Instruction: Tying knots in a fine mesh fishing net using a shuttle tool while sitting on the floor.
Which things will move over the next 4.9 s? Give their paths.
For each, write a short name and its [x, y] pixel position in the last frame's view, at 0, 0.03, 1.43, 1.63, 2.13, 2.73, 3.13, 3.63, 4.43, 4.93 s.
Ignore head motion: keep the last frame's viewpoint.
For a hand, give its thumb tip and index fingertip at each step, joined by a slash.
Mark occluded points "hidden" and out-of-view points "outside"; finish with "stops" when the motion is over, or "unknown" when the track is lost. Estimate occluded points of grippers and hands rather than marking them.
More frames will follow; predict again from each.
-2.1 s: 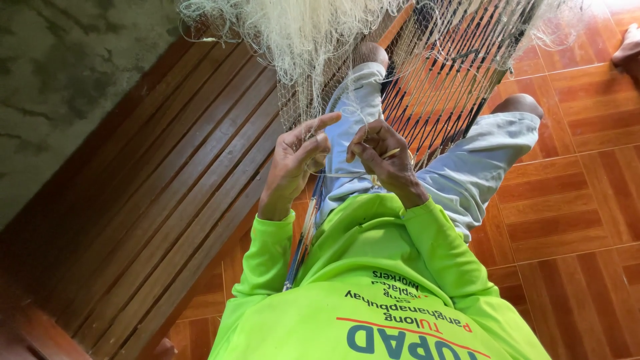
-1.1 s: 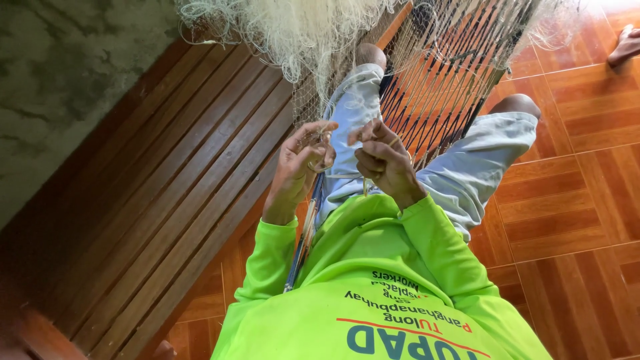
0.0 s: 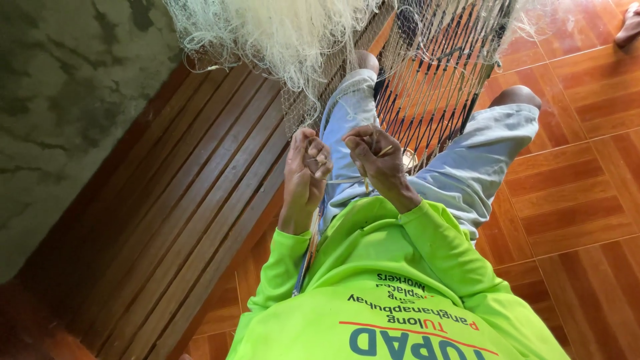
yellow netting shuttle: [380, 156] [381, 155] [381, 157] [380, 157] [380, 157] [384, 151] [403, 130] [344, 160] [329, 146] [333, 145]
left hand: [297, 136]/[310, 133] [296, 136]/[310, 134] [290, 133]/[312, 131] [318, 141]/[323, 126] [304, 130]/[319, 135] [292, 135]/[298, 148] [276, 133]/[286, 144] [275, 135]/[286, 147] [306, 160]/[292, 150] [309, 156]/[298, 146]
right hand: [352, 140]/[347, 136] [352, 140]/[348, 136] [351, 143]/[344, 140] [351, 144]/[342, 140] [350, 142]/[343, 139] [354, 141]/[348, 133] [399, 137]/[380, 132] [347, 165]/[333, 156] [353, 142]/[341, 139] [359, 138]/[346, 138]

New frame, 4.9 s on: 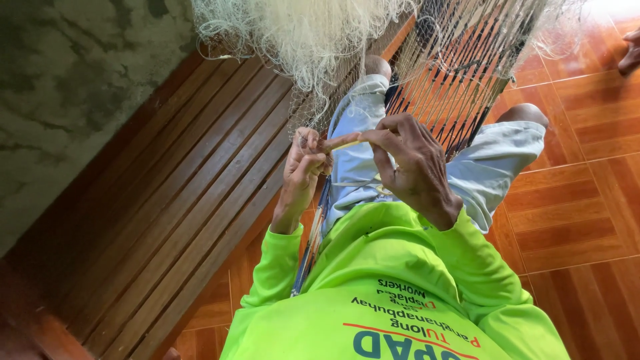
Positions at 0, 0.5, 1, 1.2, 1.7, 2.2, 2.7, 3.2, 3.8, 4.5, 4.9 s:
yellow netting shuttle: [350, 145] [351, 147] [346, 160] [347, 161] [347, 169] [332, 210] [337, 252] [417, 253] [425, 209] [490, 148] [550, 138]
left hand: [323, 155]/[312, 145] [323, 155]/[315, 146] [308, 154]/[317, 149] [309, 155]/[320, 149] [326, 156]/[329, 153] [321, 153]/[323, 155] [320, 159]/[313, 157] [341, 157]/[313, 157] [319, 147]/[312, 161] stops
right hand: [376, 140]/[363, 139] [376, 138]/[366, 139] [350, 164]/[338, 158] [353, 160]/[334, 160] [341, 164]/[337, 161] [311, 250]/[305, 258] [340, 252]/[327, 250] [393, 232]/[393, 237] [431, 187]/[420, 193] [520, 164]/[530, 155] [585, 165]/[598, 156]

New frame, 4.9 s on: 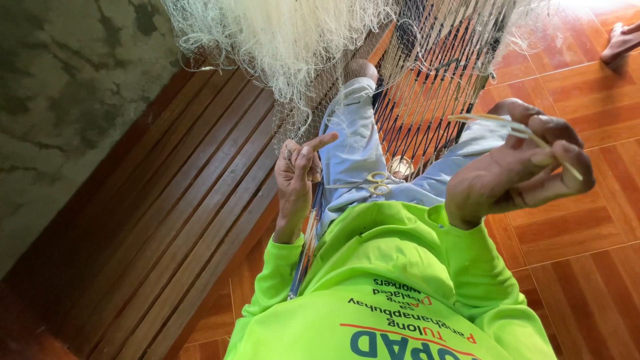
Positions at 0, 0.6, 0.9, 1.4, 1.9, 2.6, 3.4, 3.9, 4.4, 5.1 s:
yellow netting shuttle: [520, 130] [444, 109] [411, 133] [411, 166] [404, 169] [400, 163] [393, 162] [383, 181] [437, 145] [412, 151]
white fine mesh fishing net: [284, 44] [281, 44] [272, 53] [266, 64] [262, 65] [262, 67] [264, 67] [263, 66] [269, 64] [270, 65]
left hand: [309, 151]/[300, 162] [277, 146]/[279, 159] [265, 141]/[267, 156] [256, 138]/[259, 146] [256, 139]/[257, 146] [253, 139]/[256, 146] [258, 138]/[258, 149] [257, 137]/[257, 146] [273, 139]/[278, 150] [266, 138]/[276, 148]
right hand: [554, 155]/[565, 146] [451, 100]/[451, 86] [420, 135]/[409, 122] [416, 167]/[406, 134] [408, 174]/[409, 137] [408, 178]/[398, 144] [392, 172]/[390, 173] [386, 184]/[390, 198] [442, 151]/[424, 151] [417, 154]/[403, 149]

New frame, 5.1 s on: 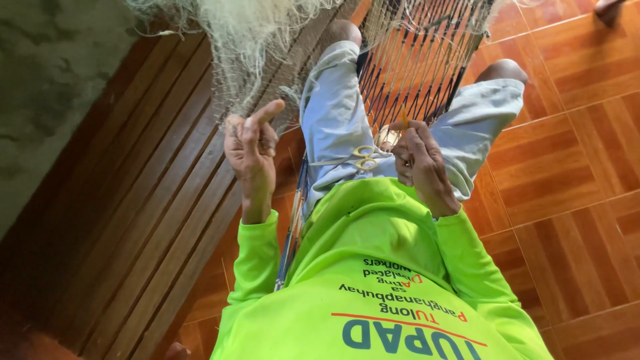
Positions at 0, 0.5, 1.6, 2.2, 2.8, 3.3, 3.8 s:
yellow netting shuttle: [406, 126] [397, 143] [372, 167] [369, 173] [401, 168] [469, 143] [451, 159]
white fine mesh fishing net: [243, 32] [237, 40] [235, 48] [238, 45] [232, 43] [249, 44] [254, 35]
left hand: [245, 119]/[257, 129] [234, 121]/[237, 130] [234, 102]/[225, 119] [239, 103]/[231, 120] [221, 106]/[228, 116] [248, 121]/[253, 130] [267, 137]/[254, 138]
right hand: [412, 129]/[396, 124] [404, 161]/[396, 129] [376, 177]/[387, 188] [376, 178]/[379, 196] [405, 155]/[402, 177] [477, 149]/[455, 149] [456, 167]/[443, 162]

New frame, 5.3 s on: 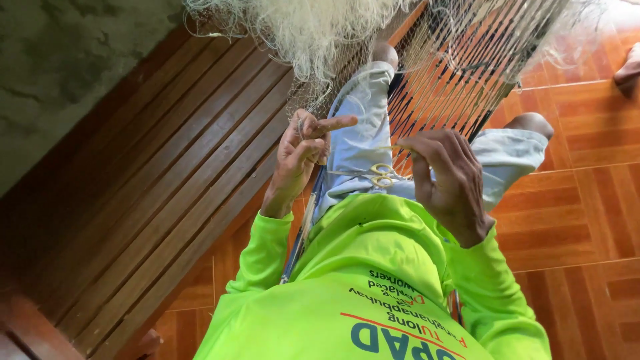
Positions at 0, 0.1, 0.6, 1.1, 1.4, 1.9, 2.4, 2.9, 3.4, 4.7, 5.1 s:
yellow netting shuttle: [400, 148] [390, 139] [365, 134] [358, 129] [369, 125] [353, 138] [342, 163] [332, 187] hidden [376, 274] [373, 285]
white fine mesh fishing net: [315, 30] [313, 31] [319, 32] [325, 22] [322, 23] [318, 18] [322, 18] [326, 17] [315, 19] stops
left hand: [322, 141]/[305, 134] [324, 142]/[307, 136] [330, 146]/[312, 141] [344, 159]/[319, 141] [341, 159]/[327, 138] [343, 155]/[334, 131] [341, 158]/[330, 147] [339, 149]/[328, 150] [323, 127]/[315, 134] [326, 120]/[311, 125] [324, 115]/[311, 121]
right hand: [418, 145]/[399, 138] [408, 137]/[390, 129] [399, 132]/[381, 131] [385, 127]/[370, 120] [384, 127]/[364, 126] [369, 152]/[362, 146] [362, 157]/[336, 160] [337, 179]/[328, 182] [378, 198]/[372, 194] [354, 270]/[330, 262] [355, 285]/[329, 277]

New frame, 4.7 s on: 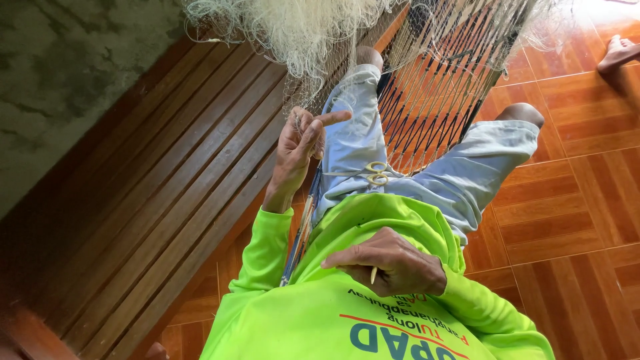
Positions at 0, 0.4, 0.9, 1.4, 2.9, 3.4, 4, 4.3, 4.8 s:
yellow netting shuttle: [374, 274] [372, 285] [371, 288] [386, 228] [321, 308] [370, 281] [541, 202] [494, 191] [477, 189]
white fine mesh fishing net: [300, 32] [302, 31] [302, 31] [299, 26] [311, 9] [315, 16] [319, 23] [313, 20] [302, 25]
left hand: [318, 125]/[304, 131] [316, 121]/[304, 127] [317, 116]/[310, 122] [309, 114]/[302, 130] [343, 142]/[313, 126] [319, 124]/[315, 130] [321, 126]/[316, 134] [314, 121]/[310, 128] [315, 119]/[315, 129]
right hand: [353, 271]/[328, 264] [355, 286]/[328, 279] [354, 291]/[331, 284] [362, 233]/[350, 234] [307, 339]/[306, 345] [357, 289]/[339, 254] [559, 185]/[508, 171] [523, 169]/[483, 159] [476, 182]/[445, 168]

